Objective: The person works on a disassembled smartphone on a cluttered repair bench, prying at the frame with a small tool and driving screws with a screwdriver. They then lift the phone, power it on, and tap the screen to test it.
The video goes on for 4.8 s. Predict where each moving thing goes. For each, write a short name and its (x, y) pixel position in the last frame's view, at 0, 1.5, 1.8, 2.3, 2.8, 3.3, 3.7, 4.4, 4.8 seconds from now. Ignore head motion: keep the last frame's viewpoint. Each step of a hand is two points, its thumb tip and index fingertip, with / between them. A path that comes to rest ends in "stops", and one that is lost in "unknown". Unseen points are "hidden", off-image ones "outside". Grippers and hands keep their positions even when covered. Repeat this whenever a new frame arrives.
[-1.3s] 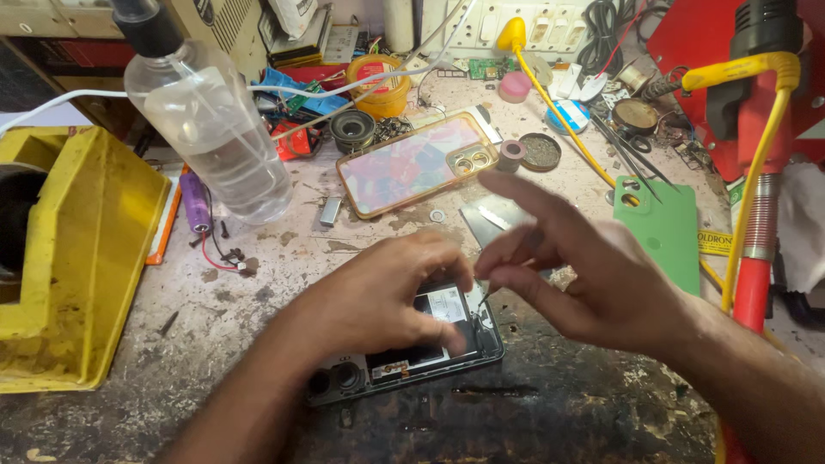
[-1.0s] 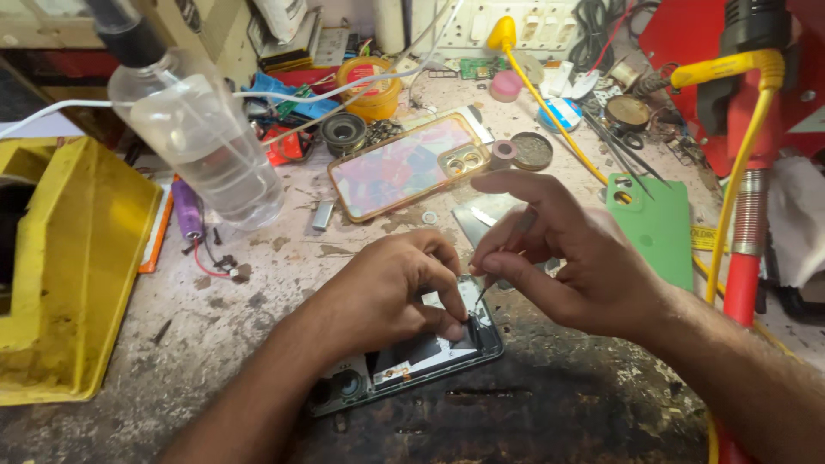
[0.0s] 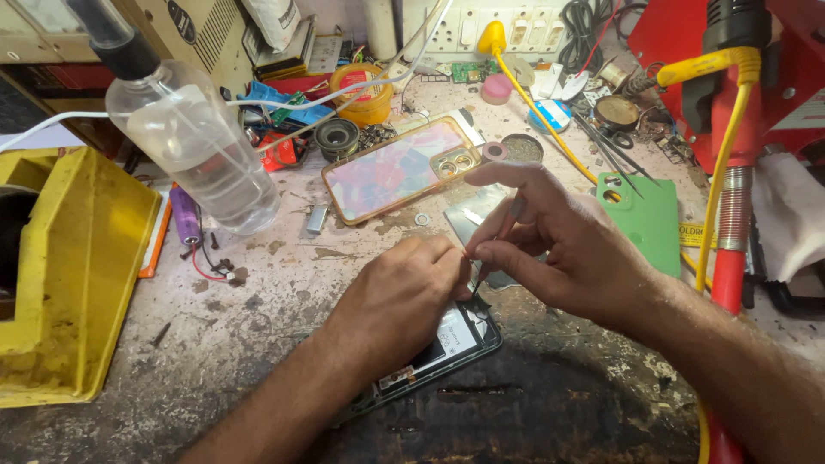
small screwdriver with orange cap: (503, 235) (509, 321) (502, 313) (515, 305) (509, 296) (510, 319) (504, 293) (509, 306) (523, 279)
left hand: (465, 288)/(448, 276) (458, 367)/(434, 291) (458, 369)/(436, 289) (466, 364)/(441, 288) (463, 364)/(441, 285) (465, 364)/(442, 285) (468, 359)/(444, 284) stops
right hand: (486, 253)/(478, 180) (494, 340)/(512, 326) (506, 340)/(529, 326) (507, 335)/(516, 317) (501, 327)/(504, 312) (500, 335)/(533, 324) (499, 317)/(521, 303) (503, 327)/(515, 311) (517, 307)/(507, 301)

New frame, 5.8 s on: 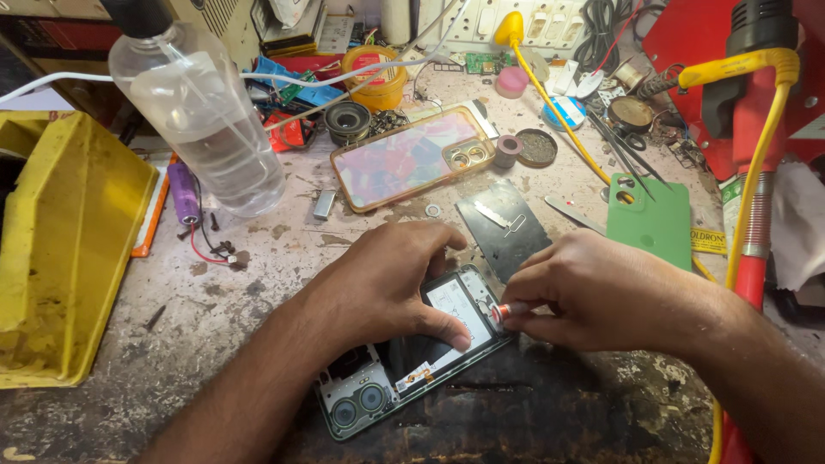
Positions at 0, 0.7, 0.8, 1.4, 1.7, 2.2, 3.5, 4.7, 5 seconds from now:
small screwdriver with orange cap: (512, 312) (517, 313) (516, 309) (507, 288) (508, 310) (500, 306) (499, 311) (529, 220) (526, 231)
left hand: (461, 353)/(457, 257) (463, 354)/(462, 269) (462, 356)/(462, 271) (459, 351)/(460, 269) (460, 352)/(461, 268) (458, 354)/(459, 271) (456, 354)/(458, 271) (466, 345)/(470, 324) (470, 295)/(463, 289)
right hand: (509, 329)/(511, 314) (508, 330)/(530, 319) (507, 327)/(522, 317) (501, 313)/(517, 298) (504, 325)/(518, 311) (501, 317)/(505, 309) (507, 327)/(512, 312) (502, 241)/(532, 231) (507, 248)/(516, 242)

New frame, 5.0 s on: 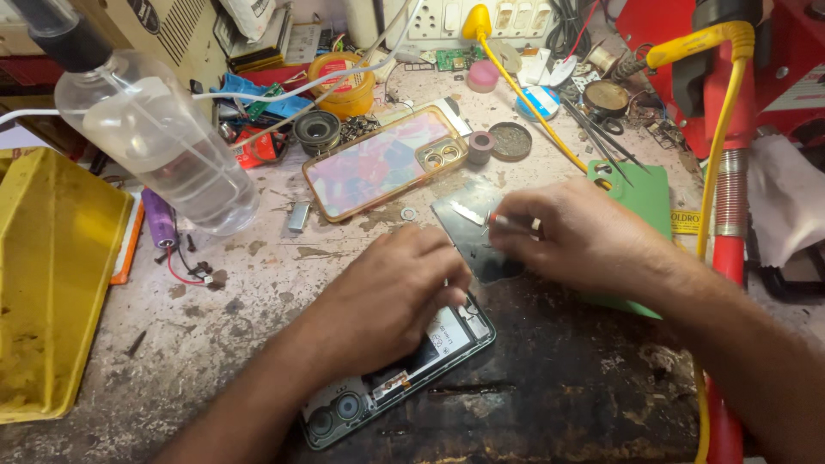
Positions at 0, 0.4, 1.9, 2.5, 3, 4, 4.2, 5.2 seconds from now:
disassembled smartphone: (394, 363) (397, 361) (409, 341) (408, 344) (408, 353) (412, 356) stops
small screwdriver with orange cap: (513, 226) (508, 269) (485, 301) (505, 296) (519, 338) (547, 332) (550, 347) (498, 324)
left hand: (459, 295)/(452, 289) (458, 300)/(378, 261) (464, 352)/(452, 256) (463, 354)/(449, 259) (464, 363)/(448, 264) (473, 364)/(454, 269) (473, 363)/(453, 272) (476, 369)/(465, 269)
right hand: (494, 244)/(504, 237) (504, 292)/(496, 276) (491, 309)/(501, 304) (495, 310)/(484, 297) (528, 343)/(486, 324) (552, 336)/(517, 322) (553, 344)/(516, 330) (517, 330)/(522, 320)

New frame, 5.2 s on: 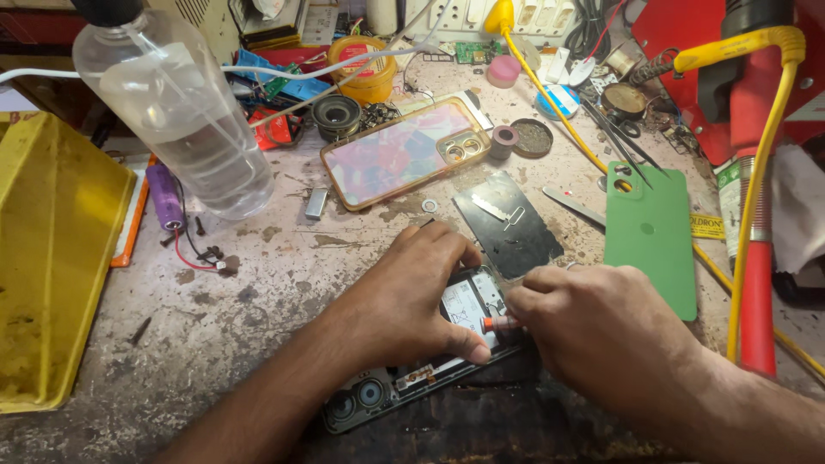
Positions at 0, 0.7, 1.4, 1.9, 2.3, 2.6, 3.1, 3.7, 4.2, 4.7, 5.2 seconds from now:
small screwdriver with orange cap: (503, 322) (499, 313) (509, 306) (504, 295) (570, 387) (566, 377) (576, 363) (578, 395) (530, 344) (526, 324) (541, 349)
right hand: (521, 329)/(527, 319) (521, 315)/(530, 310) (507, 312)/(526, 306) (500, 296)/(526, 300) (557, 377)/(501, 332) (567, 375)/(498, 326) (574, 363)/(513, 313) (567, 381)/(496, 343) (542, 348)/(523, 334) (525, 337)/(518, 327) (537, 351)/(518, 342)

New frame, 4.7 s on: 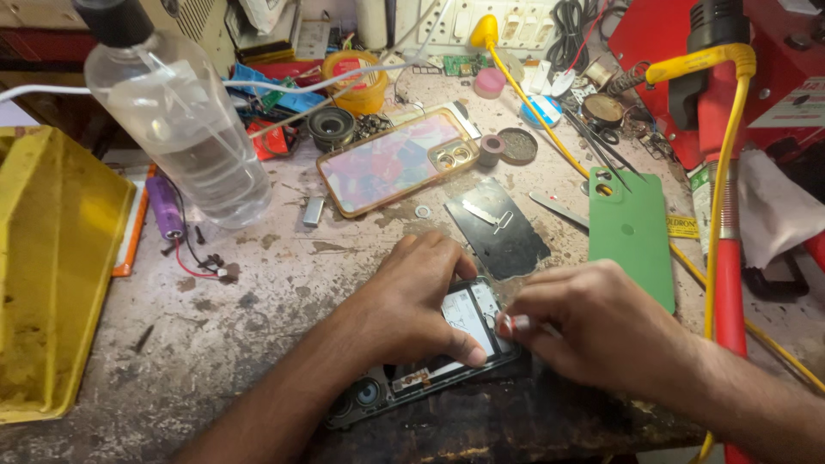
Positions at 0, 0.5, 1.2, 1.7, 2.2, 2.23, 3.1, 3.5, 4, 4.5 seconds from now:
small screwdriver with orange cap: (518, 325) (533, 348) (536, 324) (592, 379) (501, 325) (498, 323) (550, 160) (554, 156) (539, 151) (536, 157)
left hand: (477, 368)/(464, 277) (477, 369)/(464, 280) (482, 370)/(464, 278) (483, 374)/(469, 281) (481, 374)/(463, 280) (480, 372)/(463, 279) (461, 373)/(453, 283) (391, 249)/(377, 240) (424, 256)/(422, 239) (430, 198)/(422, 202)
right hand: (517, 338)/(510, 327) (529, 351)/(511, 342) (514, 339)/(519, 329) (574, 368)/(527, 350) (525, 320)/(516, 310) (523, 316)/(512, 306) (551, 156)/(534, 152) (568, 117)/(567, 115) (541, 120)/(547, 116) (539, 129)/(548, 121)

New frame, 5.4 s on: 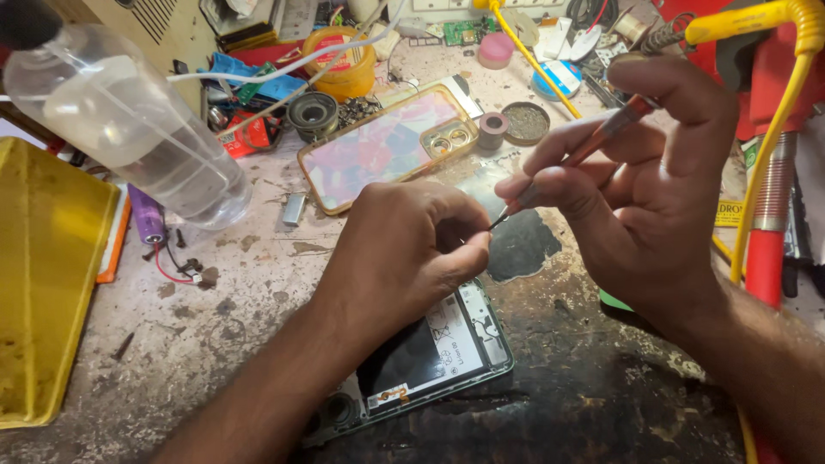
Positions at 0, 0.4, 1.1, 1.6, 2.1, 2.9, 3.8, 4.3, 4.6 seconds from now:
small screwdriver with orange cap: (574, 157) (537, 197) (537, 249) (535, 260) (525, 294) (528, 301) (526, 287) (525, 279) (528, 286)
left hand: (484, 244)/(482, 231) (467, 272)/(469, 272) (497, 324)/(475, 317) (496, 328)/(486, 319) (490, 327)/(516, 312) (452, 410)/(467, 269) (462, 414)/(467, 274) (465, 418)/(507, 289) (459, 420)/(510, 291)
right hand: (541, 176)/(621, 82) (518, 237)/(541, 140) (505, 283)/(511, 199) (513, 293)/(509, 217) (518, 332)/(513, 288) (543, 329)/(512, 268) (598, 332)/(594, 301) (576, 303)/(535, 282) (593, 289)/(533, 268)

